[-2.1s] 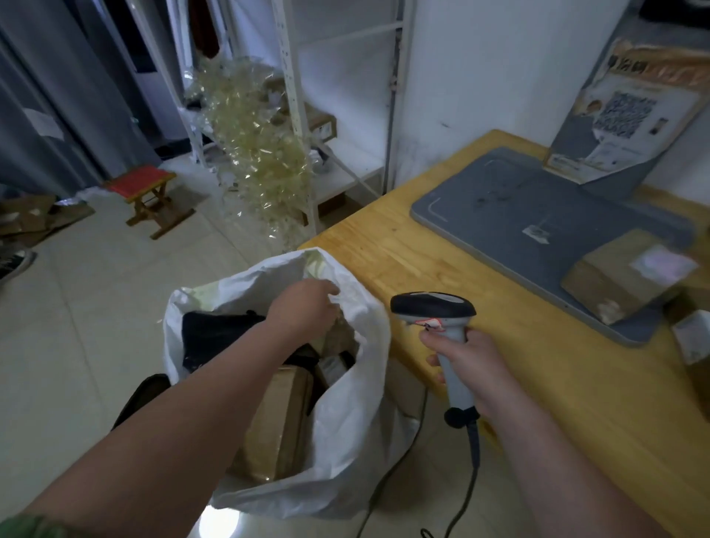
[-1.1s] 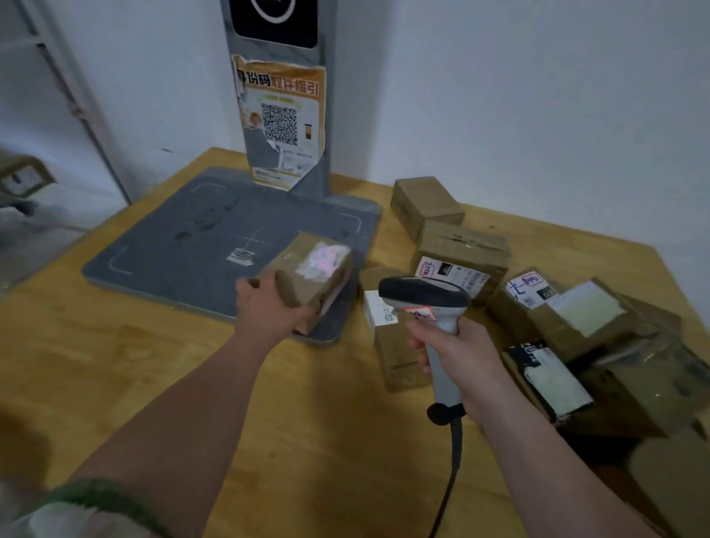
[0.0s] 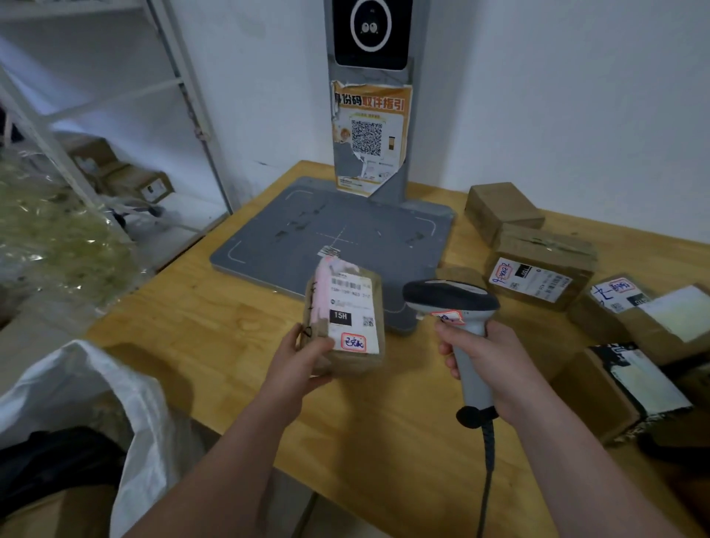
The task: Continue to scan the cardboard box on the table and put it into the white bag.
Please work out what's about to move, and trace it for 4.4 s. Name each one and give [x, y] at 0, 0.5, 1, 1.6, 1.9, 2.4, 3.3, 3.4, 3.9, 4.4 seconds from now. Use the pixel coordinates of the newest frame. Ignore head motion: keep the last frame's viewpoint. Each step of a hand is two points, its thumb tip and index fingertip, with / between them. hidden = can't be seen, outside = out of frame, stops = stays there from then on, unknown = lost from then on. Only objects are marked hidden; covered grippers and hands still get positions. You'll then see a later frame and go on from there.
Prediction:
handheld barcode scanner: [464, 331] [352, 320] [275, 336] [192, 369] [123, 396] [132, 453] [79, 434] [72, 438] [102, 432] [300, 370]
cardboard box with pink strip and 15H label: [345, 315] [264, 320] [212, 335] [157, 354] [71, 384] [69, 457] [103, 421] stops
left hand: [331, 341]/[315, 325] [257, 366]/[233, 336] [192, 390]/[172, 355] [116, 424]/[104, 382] [14, 454]/[3, 425] [9, 500]/outside outside outside outside [193, 353]/[204, 334]
right hand: [431, 326]/[434, 331] [313, 314]/[320, 321] [234, 332]/[243, 341] [146, 368]/[158, 381] [68, 416]/[97, 408] [89, 473]/[112, 460] [41, 448]/[66, 443] [32, 453]/[61, 445] [61, 446]/[89, 439] [268, 364]/[276, 366]

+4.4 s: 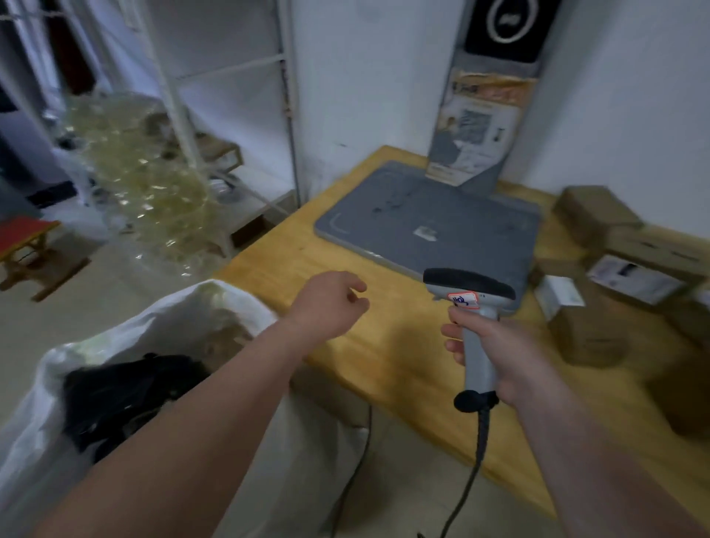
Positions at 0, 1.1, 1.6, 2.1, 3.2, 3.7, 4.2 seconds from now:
handheld barcode scanner: [475, 319] outside outside outside [692, 328] [550, 324] [322, 349]
long taped cardboard box with white and yellow label: [577, 311] [567, 302] [544, 343] [531, 327] [479, 311] [373, 318] [90, 380]
left hand: [367, 295]/[366, 283] [626, 354]/[613, 340] [562, 345]/[547, 324] [542, 344]/[544, 349] [472, 351]/[471, 334] [350, 373]/[357, 338] [47, 429]/[63, 403]
right hand: [445, 311]/[445, 315] outside outside outside [652, 305]/[643, 326] [507, 306]/[512, 330] [276, 348]/[283, 359]

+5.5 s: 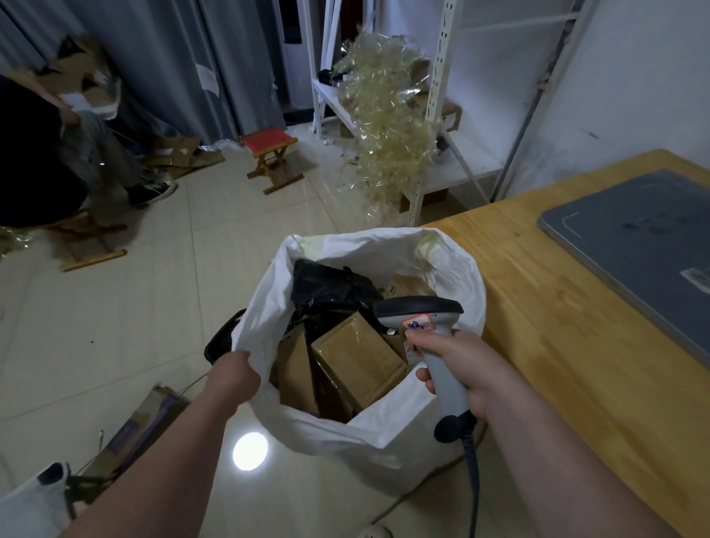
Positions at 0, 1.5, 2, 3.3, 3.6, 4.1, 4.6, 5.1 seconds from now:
handheld barcode scanner: [433, 346] outside hidden hidden hidden outside outside [623, 445]
small cardboard box with black printed side: outside outside outside outside outside outside [618, 360] [375, 278]
left hand: [246, 375]/[242, 349] [648, 339]/[648, 310] outside outside outside outside outside/[663, 432] [404, 327]/[343, 274]
right hand: [400, 330]/[407, 339] outside unknown

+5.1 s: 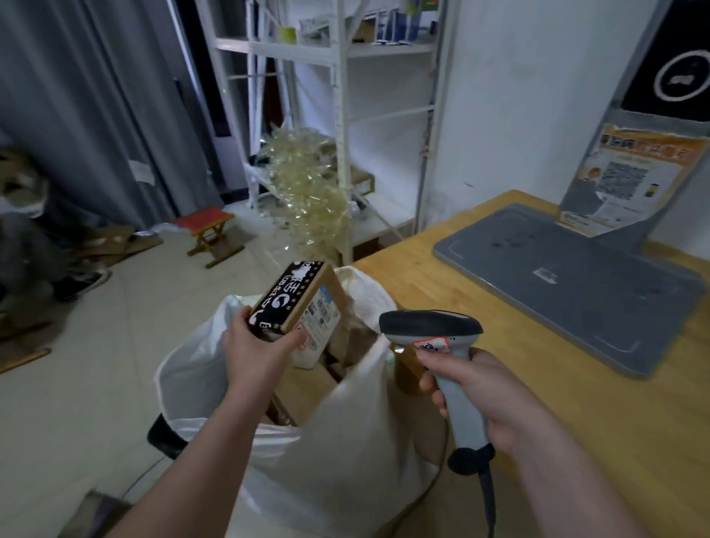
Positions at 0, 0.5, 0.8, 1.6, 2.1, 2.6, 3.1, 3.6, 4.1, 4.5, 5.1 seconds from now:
handheld barcode scanner: [447, 368] [392, 364] [423, 367] outside outside outside outside outside outside outside outside
small cardboard box with black printed side: [300, 311] [325, 375] [342, 374] hidden hidden hidden hidden hidden hidden hidden hidden
left hand: [310, 330]/[261, 302] [306, 361]/[288, 343] [321, 352]/[320, 345] outside outside outside outside outside outside outside/[696, 406] [689, 423]/[603, 371]
right hand: [413, 354]/[414, 363] [363, 353]/[365, 361] [392, 353]/[395, 363] outside outside outside outside outside outside outside outside

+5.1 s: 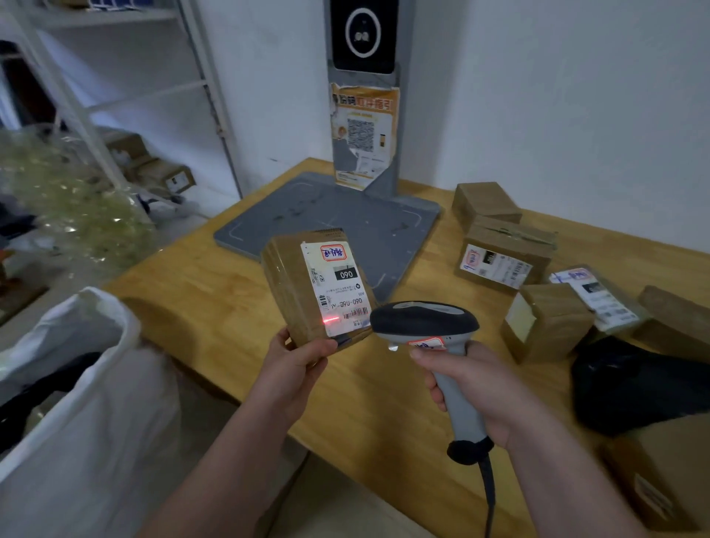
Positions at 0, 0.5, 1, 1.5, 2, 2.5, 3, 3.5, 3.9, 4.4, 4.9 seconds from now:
handheld barcode scanner: [443, 357] [256, 339] [69, 359] outside [33, 388] [32, 380] [46, 395] [44, 401] [64, 392] [257, 350] [615, 405]
cardboard box with blue print and 090 label: [319, 288] [125, 282] outside outside outside outside stops
large white woven bag: [83, 416] [83, 416] [83, 416] [83, 416] [83, 416] [88, 434] [131, 437] [136, 438] [132, 440] [115, 424] [115, 424]
left hand: [337, 347]/[307, 320] [158, 345]/[141, 323] outside outside outside outside outside outside outside [184, 318]/[200, 299] [492, 350]/[504, 339]
right hand: [405, 353]/[413, 364] [217, 339]/[229, 349] [24, 367]/[39, 373] outside outside/[19, 387] outside/[20, 388] [2, 405]/[33, 399] outside/[34, 401] [22, 399]/[50, 396] [224, 343]/[236, 350] [574, 380]/[574, 388]

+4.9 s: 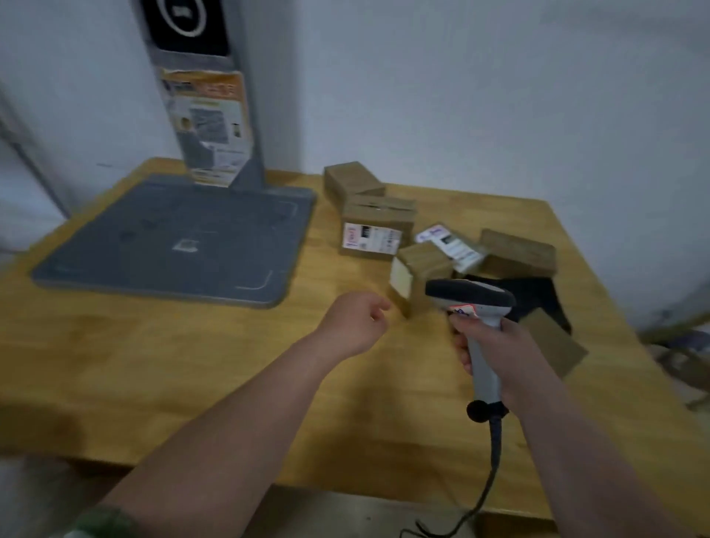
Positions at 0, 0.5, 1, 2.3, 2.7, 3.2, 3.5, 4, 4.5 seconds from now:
handheld barcode scanner: [477, 328] [616, 360] [559, 348] [468, 336] [387, 338] [181, 365] [21, 416] outside outside
flat cardboard box with yellow tape and red-marked label: hidden [537, 344] [436, 343] [350, 311] [291, 344] [90, 393] outside outside outside
left hand: [383, 314]/[391, 301] [548, 394]/[513, 322] [414, 338]/[405, 340] [334, 338]/[338, 333] [249, 337]/[265, 349] [22, 392]/[52, 403] outside outside outside
right hand: [447, 318]/[449, 324] [586, 343]/[587, 354] [533, 332]/[530, 338] [439, 339]/[438, 347] [361, 360]/[371, 360] [149, 402]/[157, 395] outside outside outside

